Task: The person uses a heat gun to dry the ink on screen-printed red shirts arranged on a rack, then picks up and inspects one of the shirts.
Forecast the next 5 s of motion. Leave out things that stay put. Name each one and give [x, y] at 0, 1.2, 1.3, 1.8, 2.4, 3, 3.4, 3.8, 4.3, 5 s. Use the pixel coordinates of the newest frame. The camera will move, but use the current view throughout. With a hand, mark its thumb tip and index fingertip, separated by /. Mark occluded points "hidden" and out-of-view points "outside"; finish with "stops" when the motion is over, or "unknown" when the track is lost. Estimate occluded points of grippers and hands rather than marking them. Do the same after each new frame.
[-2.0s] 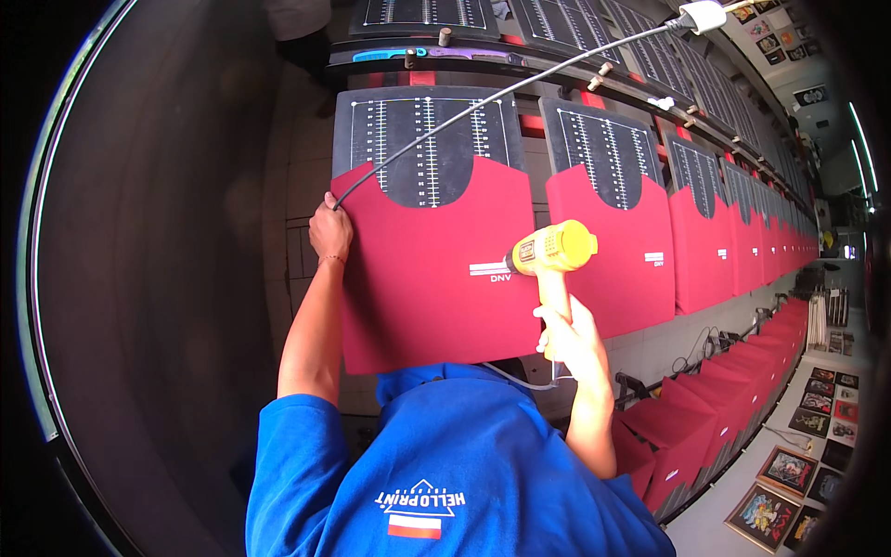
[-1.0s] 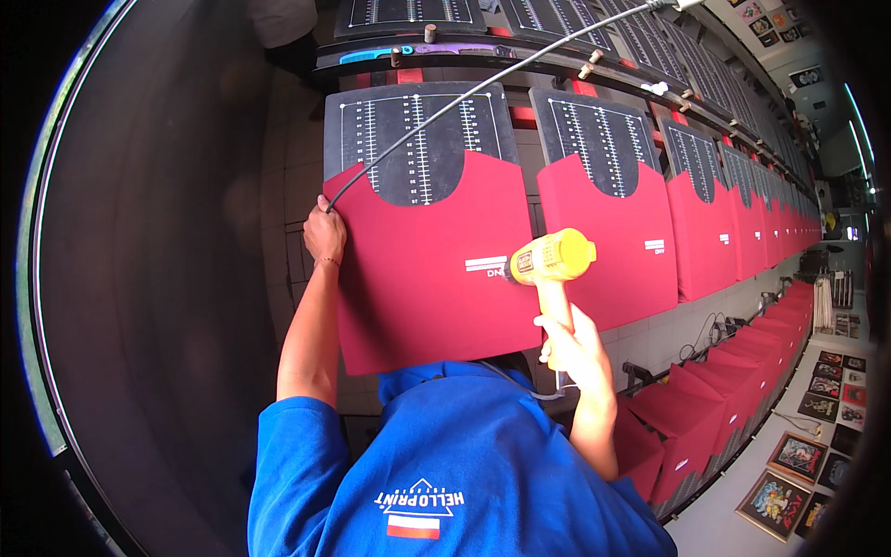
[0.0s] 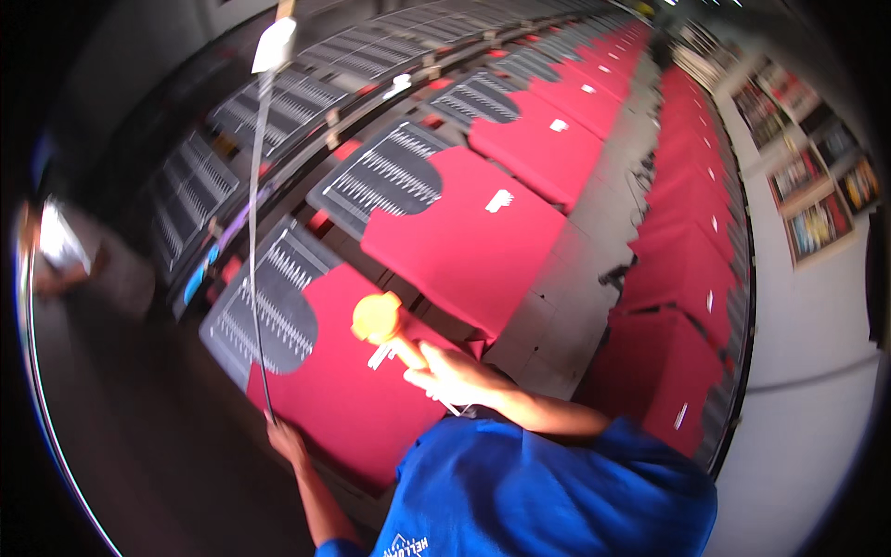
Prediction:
orange heat gun: [381, 324] [660, 541] [648, 556] outside outside outside outside outside outside outside
black power cord: [255, 299] [555, 366] [585, 362] [640, 311] [637, 311] [639, 317] [635, 309] [639, 314] [635, 313] [641, 317]
left hand: [275, 413]/[268, 409] [564, 394]/[549, 403] [594, 382]/[580, 389] [646, 346]/[634, 342] [648, 343]/[632, 340] [652, 345]/[634, 343] [646, 340]/[630, 339] [651, 345]/[635, 343] stops
right hand: [407, 374]/[420, 371] [637, 550]/[632, 546] outside outside outside outside outside outside outside outside

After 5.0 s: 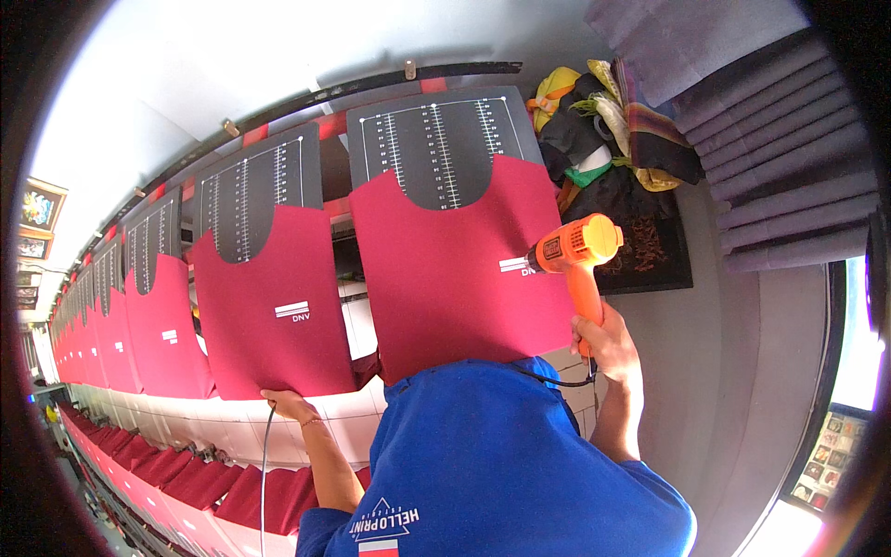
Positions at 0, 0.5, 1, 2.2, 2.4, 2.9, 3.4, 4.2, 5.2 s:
orange heat gun: [578, 251] [581, 261] [581, 264] [250, 308] [246, 304] [253, 300] [253, 307] [272, 306] [289, 316]
black power cord: [265, 437] [264, 436] [263, 436] [186, 437] [177, 429] stops
left hand: [261, 390]/[274, 391] [261, 390]/[273, 390] [260, 390]/[275, 391] [176, 402]/[188, 402] [165, 396]/[180, 394] [160, 388]/[173, 384] stops
right hand: [574, 318]/[576, 319] [576, 331]/[577, 329] [575, 337]/[575, 333] [261, 373]/[273, 367] [252, 366]/[268, 363] [254, 369]/[269, 365] [255, 374]/[269, 369] [274, 372]/[286, 370] [287, 382]/[299, 382]

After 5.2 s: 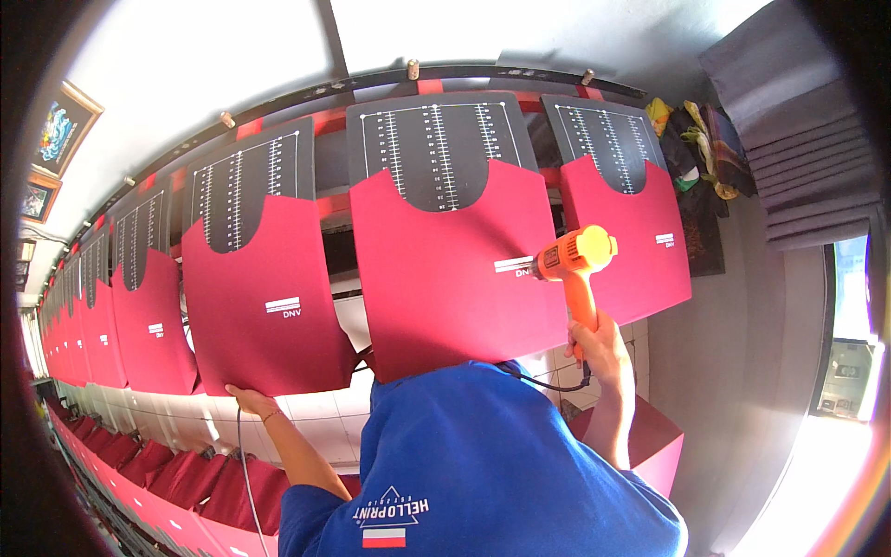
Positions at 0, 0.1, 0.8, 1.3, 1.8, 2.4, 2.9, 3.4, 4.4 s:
orange heat gun: [575, 259] [575, 261] [564, 263] [567, 251] [310, 292] [239, 296] [240, 298] [251, 295] [272, 296]
black power cord: [239, 434] [239, 434] [235, 434] [230, 437] [171, 436] [167, 421] stops
left hand: [225, 385]/[239, 381] [225, 385]/[239, 381] [222, 383]/[237, 382] [220, 392]/[236, 396] [162, 403]/[173, 399] [155, 382]/[169, 378] [153, 383]/[168, 381] stops
right hand: [572, 324]/[573, 324] [572, 326]/[573, 326] [569, 330]/[567, 325] [565, 315]/[566, 317] [327, 363]/[340, 360] [245, 359]/[258, 358] [251, 364]/[265, 362] [258, 362]/[271, 361] [278, 363]/[291, 361]

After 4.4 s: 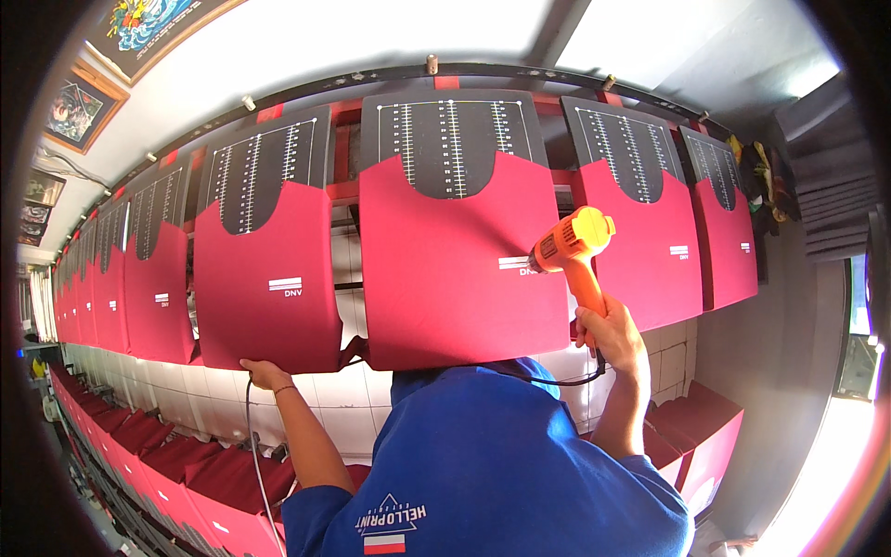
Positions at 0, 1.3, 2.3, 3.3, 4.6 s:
orange heat gun: [574, 245] [568, 256] [249, 266] [250, 274] [277, 274]
black power cord: [248, 409] [249, 409] [169, 393] stops
left hand: [240, 359]/[259, 363] [240, 359]/[258, 357] [158, 354]/[171, 358] [157, 352]/[169, 348] [161, 352]/[173, 349]
right hand: [579, 310]/[580, 310] [571, 324]/[573, 325] [250, 332]/[263, 332] [247, 340]/[260, 337] [273, 338]/[283, 341]

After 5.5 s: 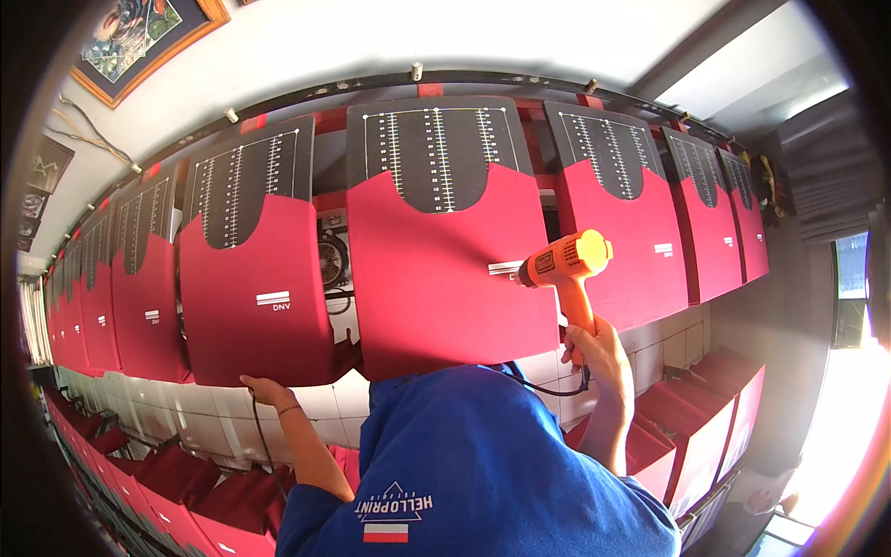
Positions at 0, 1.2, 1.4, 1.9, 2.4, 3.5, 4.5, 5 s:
orange heat gun: [567, 265] [534, 254] [393, 265] [240, 290] [236, 288] [252, 285] [265, 286] [265, 296]
black power cord: [258, 422] [209, 433] [178, 424] [166, 410] stops
left hand: [240, 376]/[254, 369] [200, 396]/[205, 393] [168, 386]/[178, 383] [155, 370]/[169, 369] stops
right hand: [569, 328]/[570, 330] [521, 318]/[523, 321] [387, 338]/[397, 339] [243, 353]/[258, 355] [243, 352]/[257, 350] [256, 353]/[268, 351] [269, 354]/[279, 356] [268, 363]/[278, 364]

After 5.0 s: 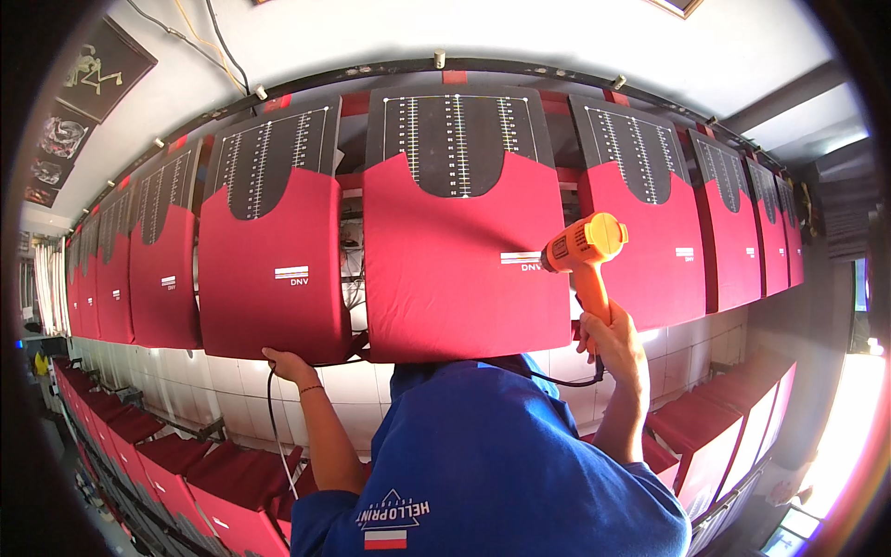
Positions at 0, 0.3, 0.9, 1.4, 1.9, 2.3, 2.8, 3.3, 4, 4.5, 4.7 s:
orange heat gun: [583, 249] [582, 254] [566, 256] [501, 248] [260, 260] [253, 257] [253, 257] [253, 257] [268, 259] [281, 259] [281, 261]
black power cord: [270, 398] [271, 399] [270, 398] [234, 409] [177, 382] stops
left hand: [262, 348]/[274, 346] [261, 349]/[275, 348] [263, 348]/[276, 346] [221, 367]/[232, 367] [169, 341]/[181, 346] [169, 338]/[181, 336] stops
right hand: [585, 316]/[586, 317] [585, 320]/[586, 321] [574, 323]/[573, 322] [489, 320]/[493, 318] [262, 324]/[276, 321] [253, 321]/[266, 321] [250, 322]/[263, 323] [251, 323]/[264, 323] [265, 325]/[278, 325] [278, 324]/[290, 326] [280, 326]/[290, 328]

